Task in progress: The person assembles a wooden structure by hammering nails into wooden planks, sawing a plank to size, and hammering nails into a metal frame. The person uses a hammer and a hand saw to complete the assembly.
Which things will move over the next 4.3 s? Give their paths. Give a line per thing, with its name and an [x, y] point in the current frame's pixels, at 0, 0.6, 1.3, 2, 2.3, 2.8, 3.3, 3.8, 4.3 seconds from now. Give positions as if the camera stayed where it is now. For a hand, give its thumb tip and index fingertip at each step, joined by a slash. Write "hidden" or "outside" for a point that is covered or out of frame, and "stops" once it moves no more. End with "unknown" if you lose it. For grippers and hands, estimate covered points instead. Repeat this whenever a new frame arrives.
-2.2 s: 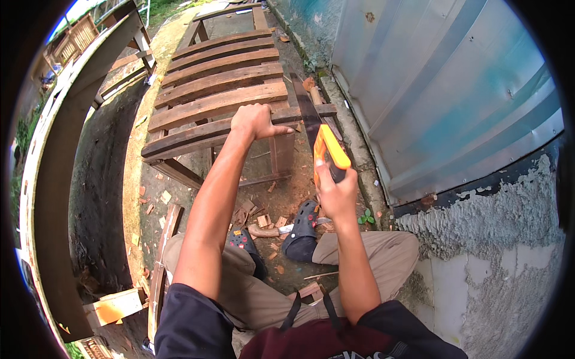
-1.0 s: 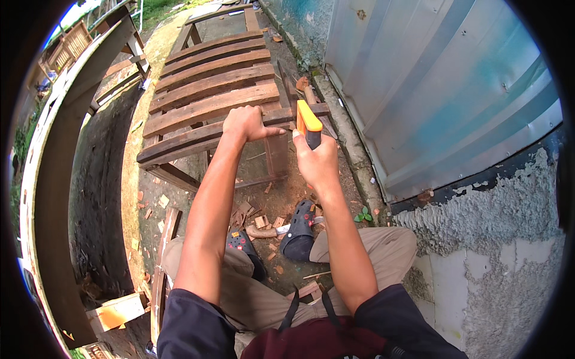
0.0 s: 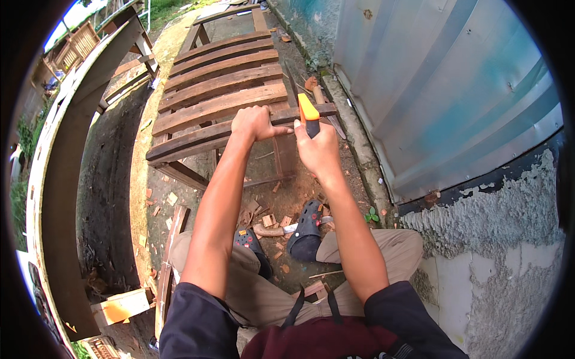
hand saw with orange and yellow handle: [301, 104] [321, 157] [306, 110] [313, 163] [308, 119] [321, 174] [314, 151] [311, 150] [309, 134]
right hand: [300, 129]/[302, 144] [326, 194]/[326, 203] [305, 138]/[307, 153] [314, 197]/[316, 209] [311, 140]/[314, 157] [356, 227]/[336, 222] [344, 184]/[327, 195] [338, 180]/[322, 187] [331, 157]/[318, 170]

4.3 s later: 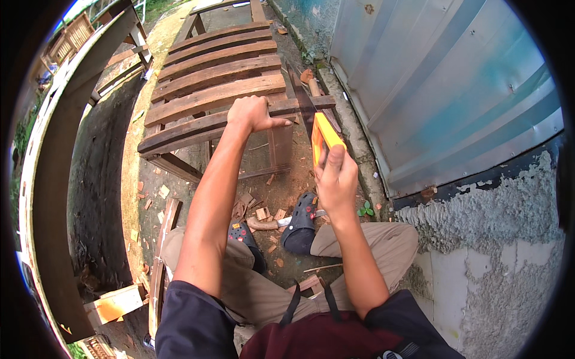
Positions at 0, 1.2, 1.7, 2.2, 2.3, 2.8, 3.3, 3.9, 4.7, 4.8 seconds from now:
hand saw with orange and yellow handle: [314, 124] [325, 173] [324, 160] [314, 137] [325, 169] [323, 162] [315, 137] [323, 170] [309, 98] [303, 95]
right hand: [339, 149]/[321, 162] [352, 231]/[331, 214] [353, 209]/[330, 208] [330, 175]/[319, 182] [351, 227]/[331, 222] [352, 217]/[330, 211] [346, 173]/[324, 177] [350, 225]/[329, 220] [327, 125]/[315, 141] [320, 119]/[310, 137]

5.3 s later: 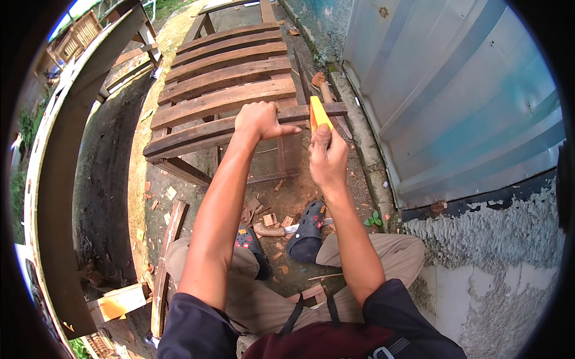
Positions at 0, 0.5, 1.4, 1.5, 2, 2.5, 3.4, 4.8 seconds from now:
hand saw with orange and yellow handle: [311, 104] [312, 105] [332, 198] [329, 162] [330, 196] [332, 192] [312, 114] [325, 154]
right hand: [330, 137]/[319, 148] [326, 142]/[317, 153] [357, 272]/[338, 252] [360, 215]/[336, 213] [343, 245]/[332, 232] [352, 250]/[335, 239] [320, 138]/[316, 148] [345, 199]/[326, 196]

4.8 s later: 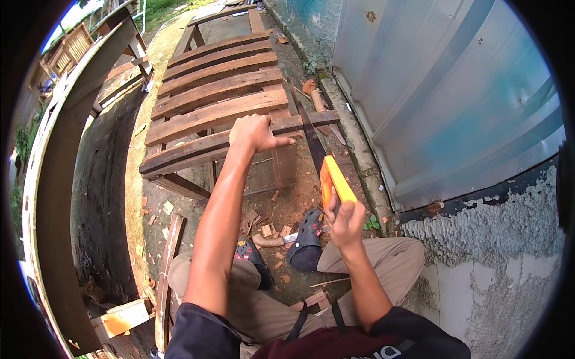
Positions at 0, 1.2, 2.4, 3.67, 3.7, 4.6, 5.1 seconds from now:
hand saw with orange and yellow handle: [322, 162] [308, 114] [343, 186] [337, 212] stops
dark narrow wooden plank: [234, 137] [237, 134] [219, 140] [215, 231] [213, 228] [244, 197] [249, 195]
left hand: [294, 146]/[262, 131] [298, 145]/[265, 128] [285, 132]/[263, 119] [271, 238]/[264, 213] [265, 231]/[258, 205] [196, 207]/[203, 207] [197, 207]/[194, 205]
right hand: [344, 206]/[325, 203] [325, 145]/[315, 158] [334, 225]/[346, 223] [285, 231]/[286, 222] [282, 221]/[285, 210] [303, 192]/[302, 180] [304, 186]/[310, 183]

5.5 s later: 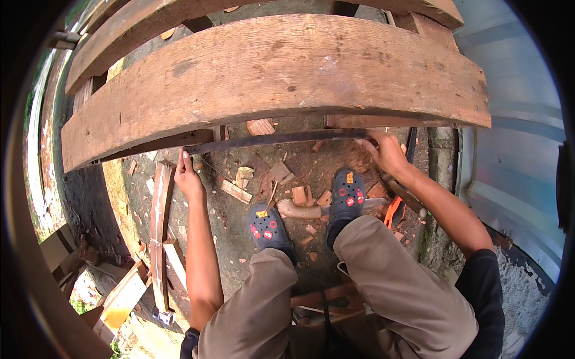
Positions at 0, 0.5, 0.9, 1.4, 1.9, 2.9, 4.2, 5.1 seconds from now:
dark narrow wooden plank: [280, 138] [274, 139] [270, 139] [252, 171] [137, 340] hidden hidden hidden
left hand: [185, 154]/[184, 147] [186, 151]/[184, 145] [188, 149]/[185, 144] [122, 204]/[131, 192] [103, 344]/[96, 318] unknown
right hand: [361, 141]/[367, 137] [360, 137]/[365, 143] [359, 133]/[363, 140] [413, 131]/[402, 145] [494, 230]/[391, 216] unknown

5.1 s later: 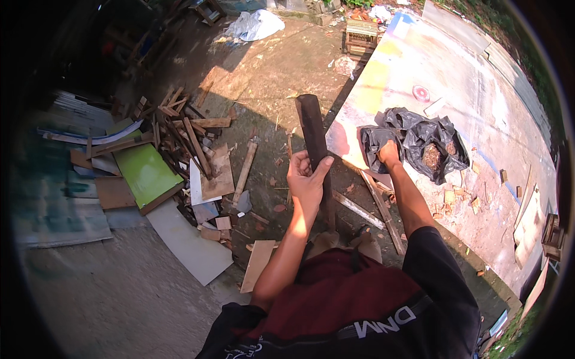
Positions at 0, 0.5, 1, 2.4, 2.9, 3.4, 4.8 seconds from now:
dark narrow wooden plank: [319, 162] [323, 166] [315, 177] [388, 222] [393, 295] [376, 294] [384, 325]
left hand: [322, 160]/[311, 155] [326, 167]/[323, 160] [312, 163]/[319, 167] [403, 206]/[402, 213] [411, 295]/[398, 298] [381, 298]/[373, 292] [369, 332]/[377, 334]
right hand: [373, 150]/[379, 150] [388, 144]/[389, 141] [379, 152]/[385, 141] [396, 276]/[393, 270] [355, 329]/[353, 322] [341, 296]/[339, 296] [343, 314]/[341, 320]

